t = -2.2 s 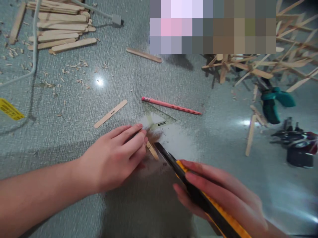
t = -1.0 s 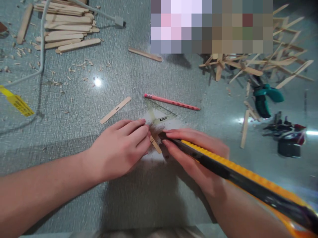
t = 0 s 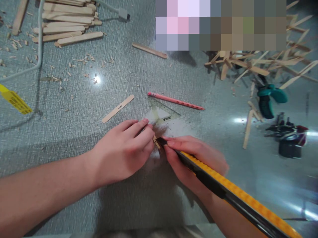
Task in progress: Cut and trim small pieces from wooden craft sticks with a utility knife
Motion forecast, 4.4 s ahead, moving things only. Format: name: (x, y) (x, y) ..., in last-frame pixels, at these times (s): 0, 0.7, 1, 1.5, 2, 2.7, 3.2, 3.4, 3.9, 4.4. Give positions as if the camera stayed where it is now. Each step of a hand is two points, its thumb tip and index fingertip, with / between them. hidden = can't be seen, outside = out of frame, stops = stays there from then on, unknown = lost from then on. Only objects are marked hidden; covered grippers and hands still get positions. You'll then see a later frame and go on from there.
yellow and black utility knife: (224, 186) (209, 194) (207, 195) (217, 192) (216, 191) (202, 193) (212, 188) (211, 188) (206, 194) (209, 195)
left hand: (150, 146)/(150, 139) (149, 149)/(148, 142) (149, 148)/(148, 141) (148, 149)/(146, 144) (148, 149)/(149, 140) (147, 148)/(149, 138) (147, 149)/(151, 139) (148, 149)/(152, 139) (150, 148)/(153, 136) (147, 146)/(152, 135)
right hand: (168, 147)/(166, 148) (166, 149)/(164, 155) (166, 151)/(165, 157) (168, 150)/(166, 154) (166, 149)/(165, 151) (166, 151)/(165, 159) (166, 149)/(167, 154) (166, 148)/(165, 153) (166, 149)/(165, 156) (168, 152)/(168, 159)

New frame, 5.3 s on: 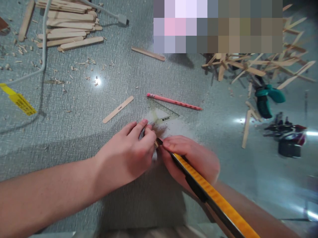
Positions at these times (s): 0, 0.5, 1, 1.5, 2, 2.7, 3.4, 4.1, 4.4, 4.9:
yellow and black utility knife: (205, 189) (201, 193) (209, 190) (215, 193) (226, 193) (217, 189) (233, 189) (220, 186) (220, 183) (213, 185)
notched wooden craft stick: (156, 143) (156, 144) (157, 144) (157, 143) (155, 138) (154, 138) (154, 134) (153, 140) (152, 141) (152, 143)
left hand: (148, 147)/(153, 136) (147, 146)/(150, 136) (147, 147)/(152, 137) (146, 146)/(152, 136) (147, 140)/(144, 143) (147, 144)/(143, 145) (148, 140)/(143, 142) (148, 138)/(144, 141) stops
right hand: (165, 148)/(163, 153) (165, 151)/(165, 157) (166, 149)/(166, 154) (168, 151)/(170, 156) (172, 151)/(173, 155) (166, 149)/(166, 151) (174, 148)/(175, 150) (165, 150)/(165, 153) (164, 150)/(163, 153) (163, 151)/(162, 154)

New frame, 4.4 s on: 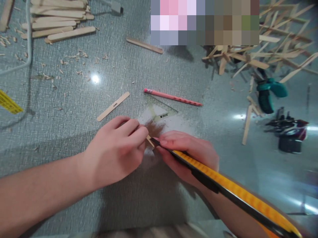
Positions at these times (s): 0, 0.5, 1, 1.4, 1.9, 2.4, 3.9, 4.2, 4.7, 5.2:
yellow and black utility knife: (220, 184) (213, 186) (208, 189) (216, 184) (209, 187) (208, 190) (216, 185) (214, 187) (220, 188) (208, 190)
left hand: (145, 138)/(143, 138) (145, 139)/(142, 139) (141, 141)/(138, 142) (142, 142)/(141, 143) (142, 142)/(140, 143) (142, 143)/(139, 144) (142, 146)/(142, 142) stops
right hand: (161, 149)/(160, 151) (160, 149)/(159, 153) (160, 150)/(161, 157) (162, 147)/(162, 153) (160, 149)/(159, 154) (162, 150)/(161, 158) (163, 150)/(161, 154) (161, 150)/(159, 153) (164, 152)/(164, 156) (161, 152)/(160, 155)

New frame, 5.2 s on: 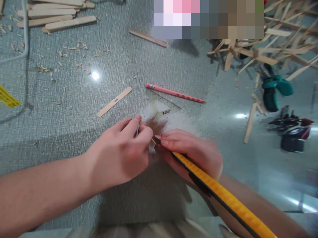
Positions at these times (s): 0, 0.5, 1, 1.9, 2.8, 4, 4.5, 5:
yellow and black utility knife: (211, 188) (218, 184) (209, 186) (207, 186) (205, 188) (232, 186) (223, 180) (233, 183)
notched wooden craft stick: (153, 141) (153, 141) (153, 141) (153, 142) (152, 143) (155, 131) (154, 131) (152, 140)
left hand: (143, 142)/(144, 138) (143, 142)/(143, 139) (143, 142)/(144, 138) (143, 142)/(143, 140) (142, 141)/(142, 141) (150, 141)/(141, 146) (148, 142)/(144, 145) (143, 145)/(161, 132)
right hand: (163, 149)/(162, 152) (164, 149)/(162, 151) (162, 149)/(161, 153) (161, 151)/(160, 154) (160, 152)/(159, 154) (171, 147)/(170, 149) (165, 144)/(165, 142) (167, 150)/(167, 155)

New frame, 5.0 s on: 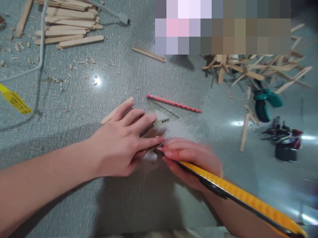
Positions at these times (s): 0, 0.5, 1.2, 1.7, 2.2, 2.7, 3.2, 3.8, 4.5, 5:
yellow and black utility knife: (229, 190) (213, 192) (209, 195) (207, 194) (210, 197) (225, 193) (236, 195) (230, 194) (235, 195) (217, 196)
notched wooden craft stick: (153, 147) (147, 150) (148, 148) (148, 148) (149, 149) (149, 149) (153, 145) (153, 144) (152, 149) (154, 143)
left hand: (144, 152)/(162, 139) (145, 158)/(162, 138) (149, 155)/(161, 137) (149, 156)/(161, 137) (148, 154)/(161, 137) (149, 155)/(160, 138) (149, 150)/(144, 148) (147, 148)/(142, 149) (143, 157)/(145, 153) (147, 156)/(147, 150)
right hand: (167, 157)/(167, 162) (160, 157)/(157, 160) (159, 159)/(157, 164) (159, 156)/(157, 162) (161, 158)/(161, 166) (166, 156)/(165, 159) (168, 158)/(170, 159) (167, 155)/(168, 158) (168, 155)/(170, 156) (166, 158)/(164, 160)

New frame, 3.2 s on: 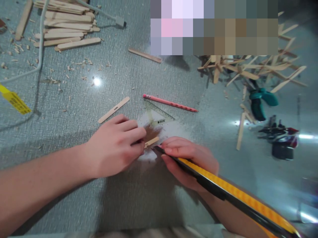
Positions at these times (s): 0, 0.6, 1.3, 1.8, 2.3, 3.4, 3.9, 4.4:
yellow and black utility knife: (225, 190) (221, 189) (228, 189) (208, 189) (201, 186) (229, 190) (229, 131) (187, 132)
notched wooden craft stick: (149, 143) (149, 142) (148, 148) (149, 141) (149, 141) (149, 143) (156, 145) (160, 157)
left hand: (145, 148)/(140, 147) (142, 147)/(139, 148) (138, 155)/(141, 151) (142, 154)/(143, 148) (143, 159)/(146, 152) (143, 156)/(144, 150) (143, 147)/(144, 145) (150, 163)/(148, 161)
right hand: (164, 156)/(163, 156) (162, 153)/(162, 156) (163, 153)/(163, 154) (161, 157)/(158, 157) (159, 155)/(155, 156) (169, 159)/(167, 158) (183, 136)/(196, 126) (174, 145)/(187, 133)

